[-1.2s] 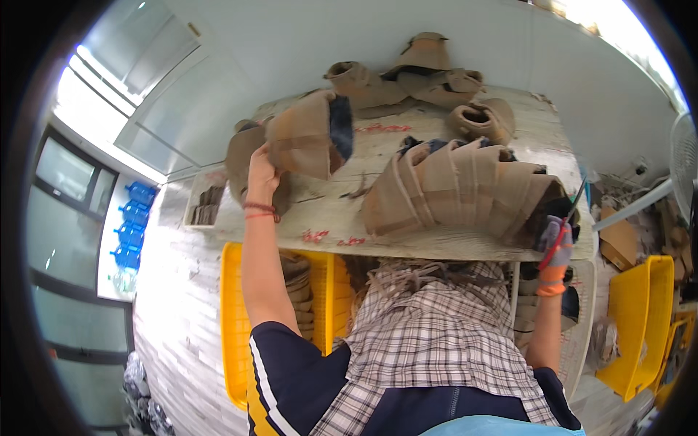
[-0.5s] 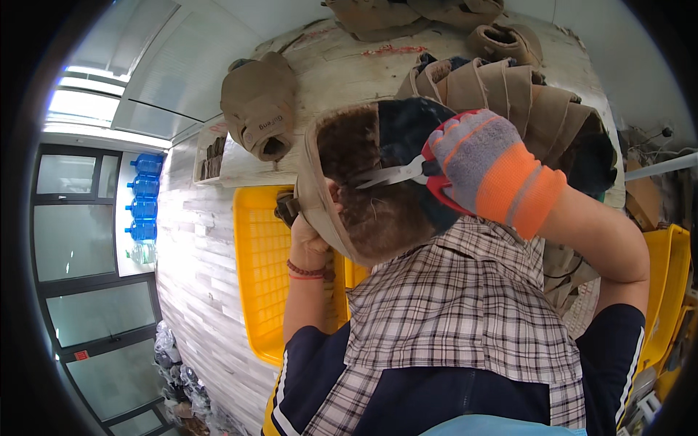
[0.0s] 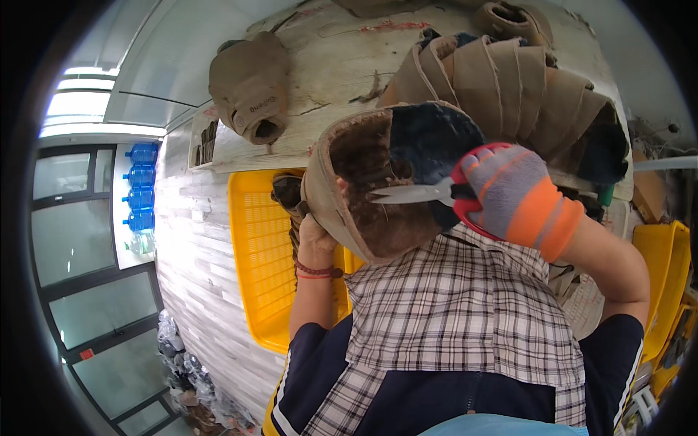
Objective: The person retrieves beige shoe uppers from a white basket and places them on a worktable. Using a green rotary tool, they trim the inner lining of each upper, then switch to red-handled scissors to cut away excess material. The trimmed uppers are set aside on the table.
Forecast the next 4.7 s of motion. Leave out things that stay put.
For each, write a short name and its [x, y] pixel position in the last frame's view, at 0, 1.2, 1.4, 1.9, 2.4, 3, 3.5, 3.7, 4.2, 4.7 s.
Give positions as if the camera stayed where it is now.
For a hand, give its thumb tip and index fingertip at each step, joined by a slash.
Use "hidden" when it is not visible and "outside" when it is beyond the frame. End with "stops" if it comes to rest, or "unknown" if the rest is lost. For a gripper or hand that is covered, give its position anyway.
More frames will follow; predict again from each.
red-handled scissors: [445, 192] [470, 162] [489, 159] [631, 239] [671, 235] [606, 123] [630, 184] [632, 194] [512, 172] [397, 176]
beige fur-lined shoe upper: [382, 180] [388, 181] [452, 182] [632, 196] [641, 187] [596, 102] [594, 122] [610, 143] stops
beige fur-lined shoe upper: [251, 89] [251, 89] [251, 89] [251, 89] [251, 89] [251, 89] [216, 96] [232, 106] [325, 133] [364, 162]
left hand: [322, 195]/[337, 178] [332, 199]/[343, 187] [398, 197]/[398, 161] [475, 50]/[468, 27] [491, 63]/[487, 37] [458, 55]/[450, 22] [222, 148]/[201, 123] [207, 150]/[190, 128] [275, 200]/[281, 180] [345, 201]/[355, 171]
right hand: [467, 201]/[474, 180] [469, 191]/[482, 160] [471, 218]/[480, 166] [619, 211]/[634, 189] [644, 218]/[652, 202] [584, 112]/[582, 103] [630, 183]/[606, 148] [631, 196]/[612, 164] [522, 196]/[529, 156] [441, 191]/[438, 168]

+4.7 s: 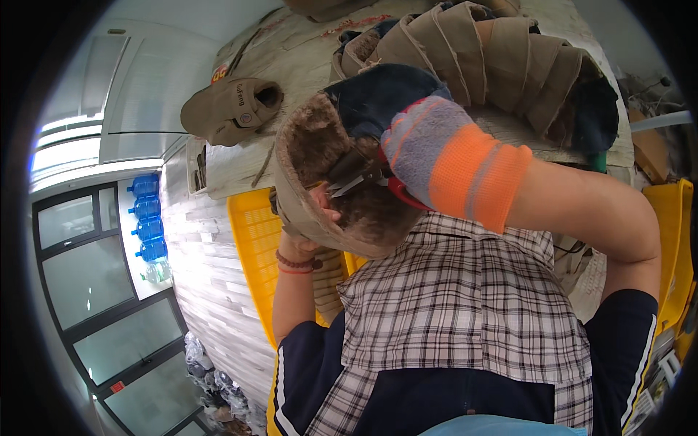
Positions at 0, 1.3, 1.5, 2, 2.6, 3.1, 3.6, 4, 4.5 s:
red-handled scissors: [380, 172] [387, 104] [471, 85] [631, 183] [599, 89] [632, 138] [434, 154] [396, 177] [390, 175]
beige fur-lined shoe upper: [349, 163] [365, 178] [382, 159] [641, 172] [596, 94] stops
beige fur-lined shoe upper: [231, 110] [231, 110] [231, 110] [231, 110] [231, 110] [229, 122] [361, 156] [358, 175] [354, 174]
left hand: [337, 205]/[343, 174] [333, 227]/[336, 191] [351, 209]/[364, 174] [420, 27]/[408, 3] [301, 31]/[274, 13] [197, 164]/[182, 151] [292, 195]/[300, 177] [327, 217]/[319, 182] [310, 203]/[317, 194]
right hand: [425, 179]/[418, 156] [413, 103]/[407, 73] [446, 148]/[461, 106] [609, 145]/[624, 138] [590, 85]/[580, 76] [630, 126]/[609, 104] [473, 165]/[467, 129] [440, 194]/[440, 161] [433, 183]/[432, 164]

